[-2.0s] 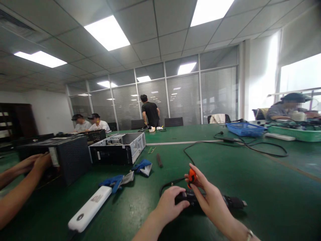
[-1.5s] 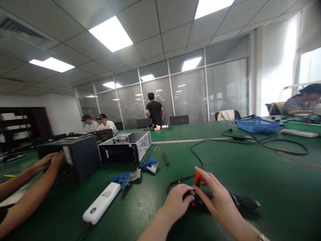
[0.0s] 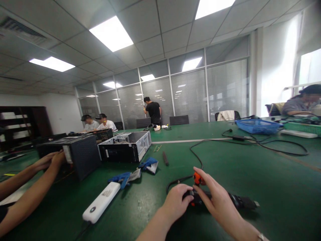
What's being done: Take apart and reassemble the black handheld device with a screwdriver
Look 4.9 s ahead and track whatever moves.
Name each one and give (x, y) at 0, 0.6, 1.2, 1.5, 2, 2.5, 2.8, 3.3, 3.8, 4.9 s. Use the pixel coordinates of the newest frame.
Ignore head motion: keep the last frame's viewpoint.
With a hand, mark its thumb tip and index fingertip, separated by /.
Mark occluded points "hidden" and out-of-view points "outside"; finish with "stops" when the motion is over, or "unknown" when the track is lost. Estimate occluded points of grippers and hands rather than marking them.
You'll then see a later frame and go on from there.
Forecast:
orange-handled screwdriver: (197, 183) (199, 179) outside stops
black corded handheld device body: (218, 200) (218, 199) (217, 201) (214, 200) (242, 187) outside outside outside outside outside
black plastic casing cover: (211, 195) (212, 195) (211, 196) (209, 195) (235, 181) outside outside outside outside (296, 188)
left hand: (193, 200)/(196, 192) (193, 196)/(197, 190) (191, 191)/(194, 187) (184, 186)/(188, 183) (185, 187)/(189, 185) (187, 196)/(192, 197) stops
right hand: (199, 186)/(195, 169) (203, 190)/(199, 169) (213, 208)/(205, 196) (220, 205)/(212, 192) (245, 190)/(241, 181) outside outside outside outside (307, 195)/(309, 193)

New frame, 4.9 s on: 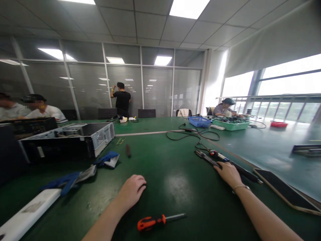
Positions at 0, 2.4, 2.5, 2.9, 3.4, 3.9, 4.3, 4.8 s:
black corded handheld device body: (233, 165) hidden (194, 162) (168, 172) (169, 174) (168, 176) (169, 176) (165, 177)
black plastic casing cover: (212, 162) (164, 192) (164, 192) (163, 190) (164, 191) (164, 193) (164, 185) (161, 173)
left hand: (144, 186)/(148, 185) (152, 205)/(150, 189) (152, 205)/(150, 189) (151, 205)/(150, 189) (152, 205)/(151, 188) (153, 208)/(151, 191) (153, 198)/(151, 181) (151, 184)/(151, 171)

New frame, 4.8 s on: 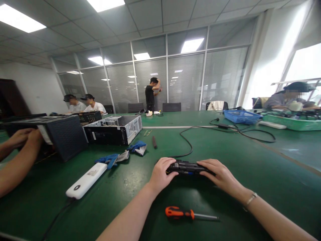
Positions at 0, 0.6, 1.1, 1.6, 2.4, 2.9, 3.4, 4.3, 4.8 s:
orange-handled screwdriver: (191, 214) (191, 214) (191, 214) (191, 214) (191, 214) (191, 214) (191, 214) (187, 168) (186, 170)
black plastic casing cover: (188, 166) (190, 168) (190, 168) (189, 169) (189, 168) (189, 169) (187, 171) (184, 174) (182, 175)
left hand: (178, 175)/(177, 162) (172, 170)/(175, 163) (174, 172)/(177, 164) (171, 170)/(174, 163) (172, 170)/(175, 162) (172, 171)/(175, 164) (174, 178)/(174, 167) (173, 181)/(174, 170) (173, 182)/(175, 170)
right hand: (203, 172)/(197, 163) (202, 174)/(196, 164) (203, 174)/(198, 165) (199, 175)/(195, 166) (199, 174)/(194, 166) (198, 175)/(193, 168) (199, 177)/(195, 169) (183, 174)/(184, 160) (185, 175)/(186, 160)

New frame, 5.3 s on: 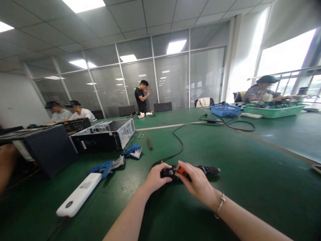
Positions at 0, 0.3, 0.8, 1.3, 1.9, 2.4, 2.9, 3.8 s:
black corded handheld device body: (190, 173) (190, 172) (190, 173) (190, 174) (190, 175) (195, 182) (198, 185) (200, 185)
black plastic casing cover: (178, 173) (178, 173) (178, 174) (180, 174) (184, 174) (189, 180) (191, 182) (192, 182)
left hand: (172, 181)/(173, 170) (172, 181)/(172, 170) (172, 181)/(172, 170) (172, 182)/(172, 170) (173, 189)/(172, 174) (177, 201)/(174, 181) (180, 199)/(177, 180) (183, 190)/(182, 179)
right hand: (181, 175)/(177, 163) (181, 175)/(177, 164) (181, 174)/(173, 163) (180, 175)/(175, 161) (183, 175)/(180, 161) (182, 174)/(182, 156) (187, 173)/(185, 157) (183, 168)/(185, 151)

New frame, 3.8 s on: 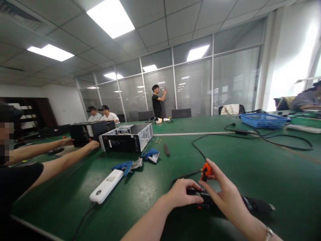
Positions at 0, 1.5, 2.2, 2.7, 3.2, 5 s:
orange-handled screwdriver: (205, 177) (203, 174) (205, 174) (203, 176) (204, 179) (182, 184)
left hand: (204, 203)/(203, 191) (204, 202)/(203, 191) (204, 206)/(203, 187) (201, 211)/(197, 196) (200, 211)/(196, 194) unknown
right hand: (205, 179)/(207, 160) (204, 177)/(201, 160) (205, 175)/(201, 159) (207, 179)/(202, 164) (207, 183)/(206, 167) (189, 191)/(177, 177)

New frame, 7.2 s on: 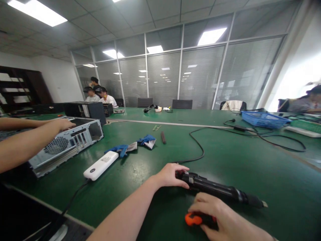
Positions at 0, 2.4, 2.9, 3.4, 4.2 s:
orange-handled screwdriver: (211, 220) (184, 183) (187, 188) (193, 197) hidden
black corded handheld device body: (217, 190) hidden hidden (314, 184) (314, 184)
black plastic casing cover: (209, 185) hidden hidden hidden (265, 165)
left hand: (190, 191)/(190, 172) (192, 187)/(197, 190) (197, 195)/(198, 195) (205, 204)/(206, 205) (205, 203)/(219, 200)

